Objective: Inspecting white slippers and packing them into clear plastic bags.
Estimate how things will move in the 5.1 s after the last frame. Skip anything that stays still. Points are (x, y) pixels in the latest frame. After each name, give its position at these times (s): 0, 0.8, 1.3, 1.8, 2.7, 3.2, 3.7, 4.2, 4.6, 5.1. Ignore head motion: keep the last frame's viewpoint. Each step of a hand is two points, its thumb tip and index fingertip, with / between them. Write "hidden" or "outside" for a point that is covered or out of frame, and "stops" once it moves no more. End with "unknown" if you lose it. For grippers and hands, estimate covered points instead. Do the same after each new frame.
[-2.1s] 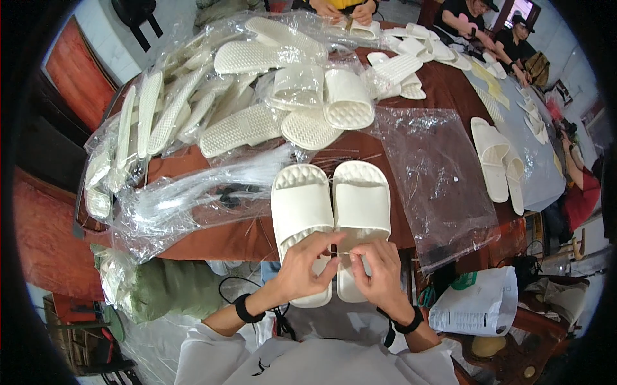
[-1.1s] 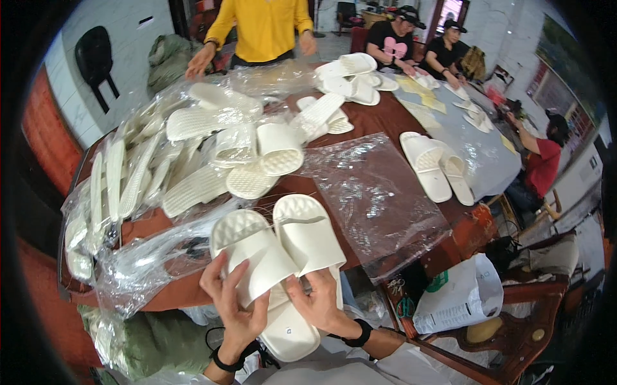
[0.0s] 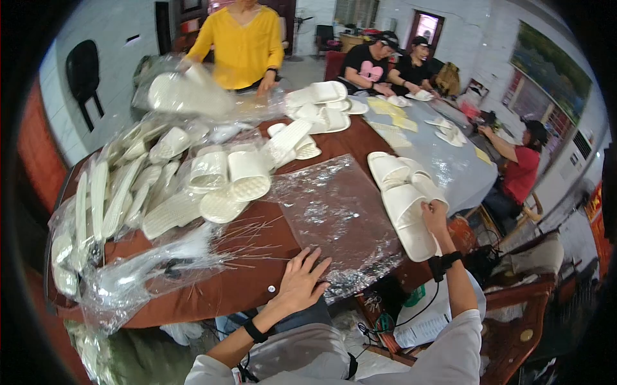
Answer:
white slipper: (409, 219) (409, 206) stops
white slipper: (248, 173) (248, 173) (248, 173) (226, 152) (179, 165) (160, 175) (162, 205) (169, 206) stops
white slipper: (208, 169) (208, 169) (208, 169) (210, 144) (158, 163) (198, 167) (186, 166) stops
clear plastic bag: (225, 166) (225, 166) (225, 166) (211, 148) (140, 146) (108, 145) (61, 181) (53, 246) (128, 303) (202, 283)
left hand: (327, 284)/(329, 260) (318, 281)/(317, 251) (235, 179)/(238, 192) (191, 133)/(192, 142) (111, 110)/(119, 117) (68, 114)/(78, 116) (32, 154)/(40, 144) unknown
right hand: (422, 204)/(426, 210) (413, 209)/(415, 198) (296, 265)/(291, 256) (295, 264)/(291, 255) (288, 264)/(283, 255) (289, 266)/(285, 257) (286, 267)/(282, 258) (274, 268)/(269, 256) (243, 290)/(245, 248) (304, 282)/(303, 278)

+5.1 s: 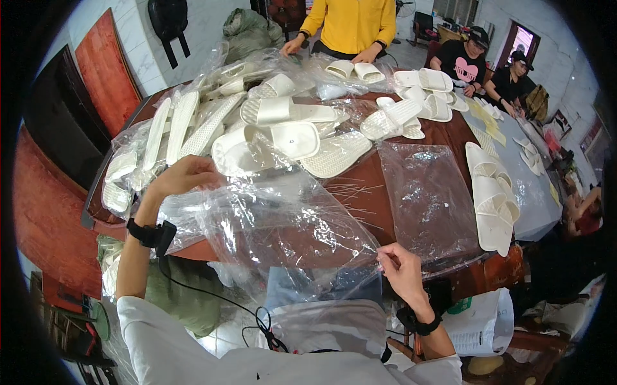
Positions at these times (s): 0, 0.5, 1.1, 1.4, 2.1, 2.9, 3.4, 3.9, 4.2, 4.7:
clear plastic bag: (284, 231) (298, 236) (328, 228) (333, 220) (372, 205) (391, 214) (419, 200) (425, 206) stops
left hand: (217, 179)/(218, 182) (268, 180)/(267, 176) (311, 181)/(306, 175) (301, 169)/(296, 166) (315, 126)/(306, 128) (349, 131)/(337, 128) (385, 126)/(378, 117) (408, 203)/(406, 182) (404, 213)/(399, 179) unknown
right hand: (380, 256)/(380, 252) (391, 255)/(397, 235) (395, 171)/(392, 177) (405, 185)/(399, 188) (446, 209)/(440, 217) (424, 254)/(422, 249) (463, 244)/(465, 238) (463, 249)/(464, 247) (462, 253)/(462, 250) (450, 234)/(464, 217)

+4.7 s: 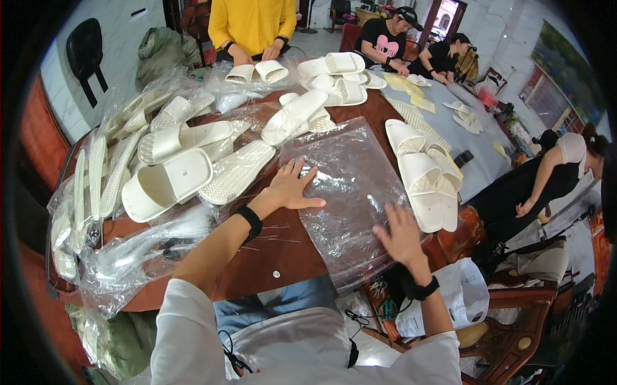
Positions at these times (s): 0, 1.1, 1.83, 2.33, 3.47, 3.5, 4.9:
white slipper: (168, 184) (166, 185) (188, 179) (194, 178) (227, 286) (226, 286) (225, 281)
white slipper: (185, 140) (185, 140) (185, 140) (182, 135) (269, 262) (267, 262) (263, 275)
right hand: (381, 224)/(392, 203) (362, 254)/(363, 224) (268, 258)/(260, 250) (266, 257)/(259, 248) (277, 284)/(270, 263) (269, 279)/(263, 256) (266, 300)/(254, 274)

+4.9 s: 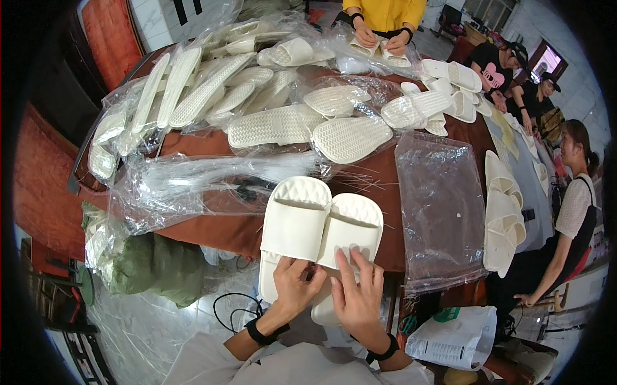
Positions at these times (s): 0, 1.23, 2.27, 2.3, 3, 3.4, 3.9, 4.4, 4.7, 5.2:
white slipper: (292, 241) (291, 236) (296, 241) (297, 240) (299, 238) (298, 239) (334, 280) (499, 233) (514, 199) (494, 195)
white slipper: (347, 252) (343, 261) (345, 274) (348, 275) (353, 259) (354, 255) (422, 266) (525, 224) (533, 197) (519, 189)
left hand: (317, 266)/(315, 255) (315, 265)/(314, 254) (319, 263)/(316, 259) (319, 264)/(316, 259) (307, 259)/(320, 247) (314, 267)/(318, 248) (304, 369)/(311, 353) (407, 266)/(420, 244) (407, 269)/(419, 245) (411, 266)/(424, 242)
right hand: (338, 278)/(343, 250) (345, 272)/(354, 228) (348, 271)/(345, 250) (349, 267)/(344, 249) (328, 276)/(339, 255) (320, 256)/(332, 241) (383, 290)/(385, 268) (515, 218)/(512, 230) (526, 182)/(523, 193) (507, 198)/(514, 190)

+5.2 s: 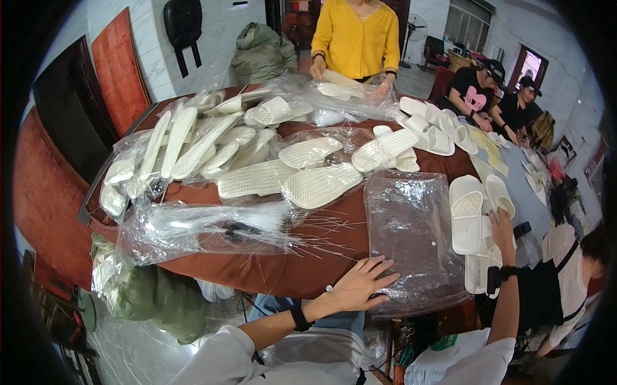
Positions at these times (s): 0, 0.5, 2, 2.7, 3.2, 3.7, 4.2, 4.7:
clear plastic bag: (320, 166) (320, 166) (144, 114) (154, 280) (209, 231) (322, 270) (334, 277) (339, 274)
left hand: (387, 297)/(398, 273) (365, 247)/(358, 213) (87, 69)/(98, 47) (65, 260)/(77, 202) (111, 190)/(107, 163) (258, 234)/(257, 225) (292, 250)/(287, 241) (277, 217)/(289, 223)
right hand: (491, 217)/(497, 208) (375, 266)/(385, 245) (363, 266)/(373, 245) (214, 367)/(214, 351) (285, 345)/(285, 335) (385, 283)/(379, 284) (412, 250)/(406, 258) (418, 246)/(412, 255)

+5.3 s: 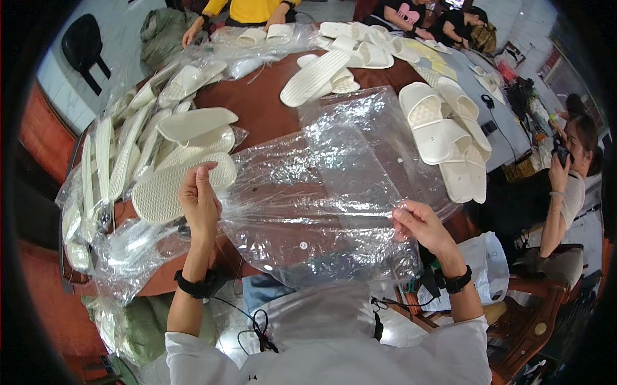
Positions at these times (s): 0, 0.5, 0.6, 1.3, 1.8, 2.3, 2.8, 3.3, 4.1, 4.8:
white slipper: (427, 123) (427, 123) (427, 123) (435, 127) (414, 129) stops
white slipper: (181, 188) (181, 188) (181, 188) (181, 188) (181, 188) (181, 188) (201, 182) (238, 177) (314, 204) (291, 222)
white slipper: (197, 125) (197, 125) (197, 125) (197, 125) (197, 125) (197, 125) (197, 125) (196, 125) (206, 239) (236, 243)
clear plastic bag: (318, 207) (364, 167) (368, 169) (373, 169) (364, 170) (347, 177) stops
left hand: (200, 165)/(215, 166) (324, 174)/(309, 136) (352, 198)/(350, 159) (352, 208)/(352, 175) (370, 197)/(369, 168) (238, 214)/(227, 167) (171, 195)/(164, 176) (186, 154)/(182, 134) (197, 182)/(197, 186) (214, 201)/(214, 198)
right hand: (395, 212)/(394, 222) (416, 152)/(419, 161) (420, 152)/(425, 159) (453, 135)/(461, 134) (419, 184)/(432, 165) (418, 192)/(423, 176) (214, 242)/(197, 203) (245, 202)/(233, 164) (335, 178)/(321, 162) (298, 205)/(305, 185)

